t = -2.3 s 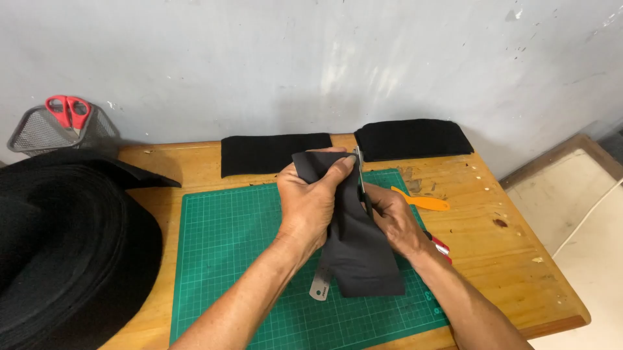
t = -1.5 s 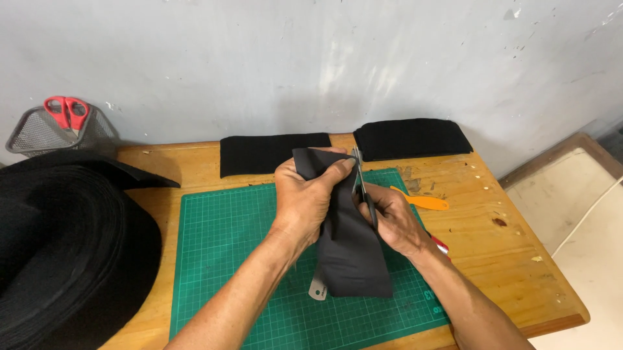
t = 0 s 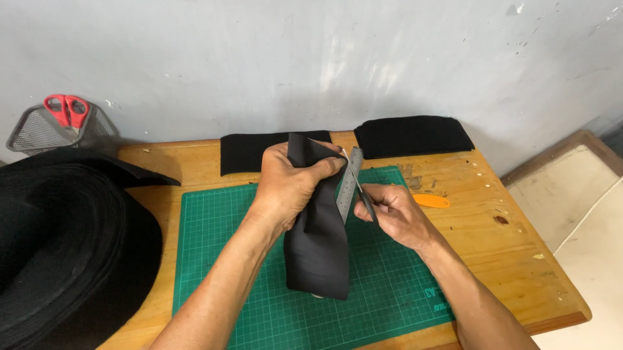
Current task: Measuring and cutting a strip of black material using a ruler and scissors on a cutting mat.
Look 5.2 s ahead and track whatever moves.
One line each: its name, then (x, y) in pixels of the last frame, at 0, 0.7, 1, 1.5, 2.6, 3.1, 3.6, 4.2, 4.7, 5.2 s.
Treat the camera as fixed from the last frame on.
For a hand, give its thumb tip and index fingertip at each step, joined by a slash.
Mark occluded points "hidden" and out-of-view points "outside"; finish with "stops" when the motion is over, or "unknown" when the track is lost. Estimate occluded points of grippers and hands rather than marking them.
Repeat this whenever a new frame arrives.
black fabric strip: (317, 222) (317, 239) (319, 239) (322, 237) (325, 228) (322, 227) stops
black-handled scissors: (359, 188) (410, 157) (404, 162) (391, 167) (369, 186) (365, 185) (364, 187) stops
left hand: (343, 159)/(340, 149) (351, 185)/(347, 178) (353, 186)/(350, 180) (357, 176)/(352, 171) (357, 158)/(345, 153) (359, 157)/(347, 155) (357, 156)/(346, 156) (346, 154)/(335, 153) stops
right hand: (348, 203)/(364, 222) (384, 172)/(396, 157) (376, 179)/(388, 159) (375, 175)/(368, 184) (364, 205)/(360, 218) (357, 202)/(360, 220) (357, 204)/(360, 222) (350, 204)/(360, 222) stops

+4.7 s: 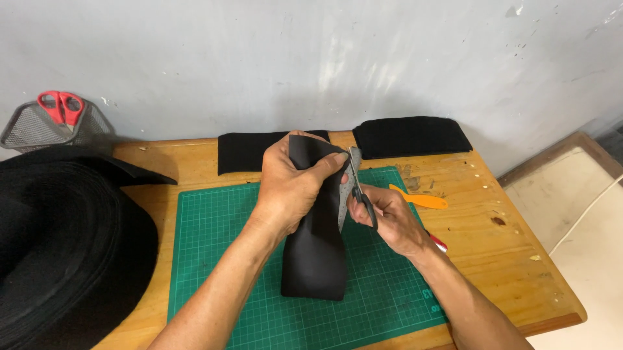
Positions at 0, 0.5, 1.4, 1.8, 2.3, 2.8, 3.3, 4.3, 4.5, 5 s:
black-handled scissors: (358, 188) (359, 188) (360, 189) (361, 189) (360, 191) (370, 183) (374, 177) (356, 189) stops
left hand: (350, 154)/(339, 153) (350, 157)/(337, 155) (352, 160)/(341, 159) (351, 164)/(341, 160) (347, 158)/(336, 156) (357, 162)/(349, 149) (343, 155)/(334, 148) (337, 152)/(325, 151) stops
right hand: (348, 206)/(356, 224) (351, 207)/(357, 223) (354, 205)/(357, 222) (353, 204)/(355, 224) (359, 203)/(354, 222) (387, 195)/(358, 215) (374, 193)/(364, 215) (349, 206)/(357, 225) stops

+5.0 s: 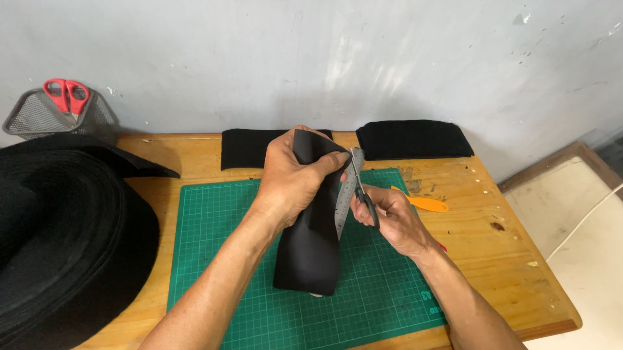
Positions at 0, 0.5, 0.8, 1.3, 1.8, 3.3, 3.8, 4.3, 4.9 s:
black fabric strip: (313, 218) (315, 220) (316, 223) (316, 222) (314, 220) (283, 236) (278, 237) (277, 235) (320, 230)
black-handled scissors: (360, 189) (363, 190) (362, 188) (363, 189) (360, 188) (360, 207) (356, 201) (356, 201) (440, 154)
left hand: (344, 152)/(333, 154) (344, 154)/(334, 152) (349, 158)/(338, 156) (348, 158)/(336, 156) (344, 155)/(334, 153) (345, 192)/(334, 189) (337, 191)/(328, 187) (336, 192)/(327, 188) (358, 181)/(351, 181)
right hand: (351, 204)/(360, 224) (360, 198)/(358, 221) (360, 200)/(356, 220) (356, 203)/(356, 220) (350, 204)/(355, 223) (355, 224)/(366, 231) (350, 227)/(363, 232) (343, 220)/(362, 227) (411, 162)/(423, 152)

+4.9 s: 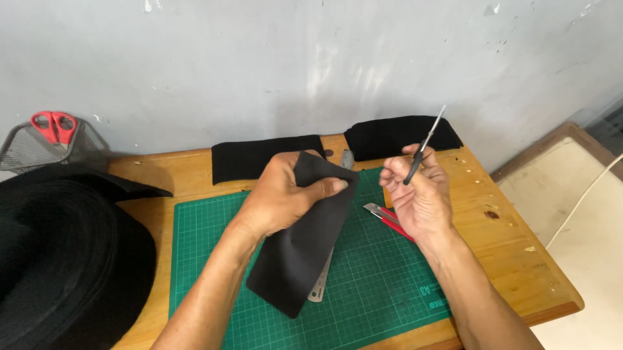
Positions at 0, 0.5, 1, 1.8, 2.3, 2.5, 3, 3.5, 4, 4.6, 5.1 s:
black fabric strip: (308, 235) (316, 242) (323, 231) (321, 197) (312, 247) (310, 263) (314, 189) (305, 180) (309, 184) (287, 173) (288, 176)
black-handled scissors: (422, 150) (405, 160) (406, 159) (399, 159) (408, 160) (375, 177) (393, 157) (387, 165) (395, 169) (361, 187) (362, 180)
left hand: (341, 184)/(334, 185) (360, 194)/(346, 191) (351, 169)/(337, 170) (317, 137)/(302, 148) (359, 195)/(339, 186) (369, 232)/(346, 187) (401, 223)/(374, 242) (353, 174)/(338, 162) (372, 191)/(351, 174) (350, 162)/(325, 151) (349, 162)/(333, 164)
right hand: (394, 160)/(406, 149) (374, 182)/(384, 157) (377, 172)/(392, 155) (374, 171)/(381, 166) (377, 183)/(378, 163) (358, 202)/(371, 176) (372, 174)/(390, 165) (361, 184)/(383, 170) (374, 181)/(402, 164) (351, 207)/(352, 223) (355, 192)/(352, 216)

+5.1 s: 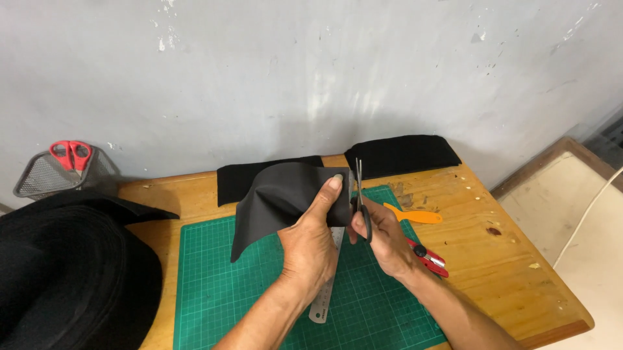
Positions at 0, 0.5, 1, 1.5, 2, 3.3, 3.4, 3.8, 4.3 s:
black-handled scissors: (359, 199) (357, 207) (355, 210) (356, 208) (356, 209) stops
right hand: (352, 211)/(351, 235) (343, 217)/(341, 232) (342, 215)/(344, 232) (339, 219)/(343, 233) (342, 222)/(346, 238) (336, 220)/(348, 236) (333, 216)/(344, 234) (342, 226)/(349, 240) (336, 224)/(344, 240)

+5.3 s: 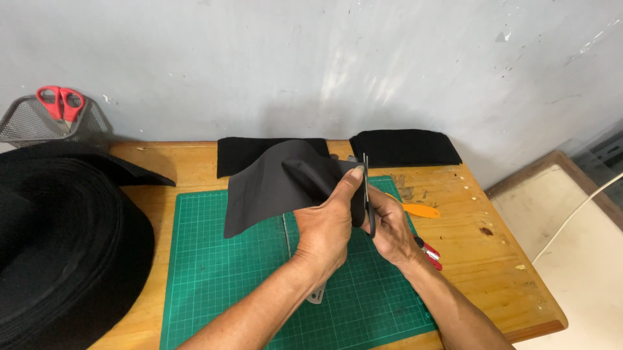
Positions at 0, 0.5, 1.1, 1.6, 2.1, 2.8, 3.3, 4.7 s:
black fabric strip: (290, 178) (294, 177) (290, 181) (289, 176) (289, 169) (290, 154) (291, 149) (291, 139)
left hand: (360, 168)/(353, 178) (367, 171)/(349, 169) (367, 173)/(349, 168) (363, 171)/(352, 177) (362, 168)/(354, 185) (361, 172)/(351, 181) (358, 174)/(347, 170) (351, 173)/(340, 162)

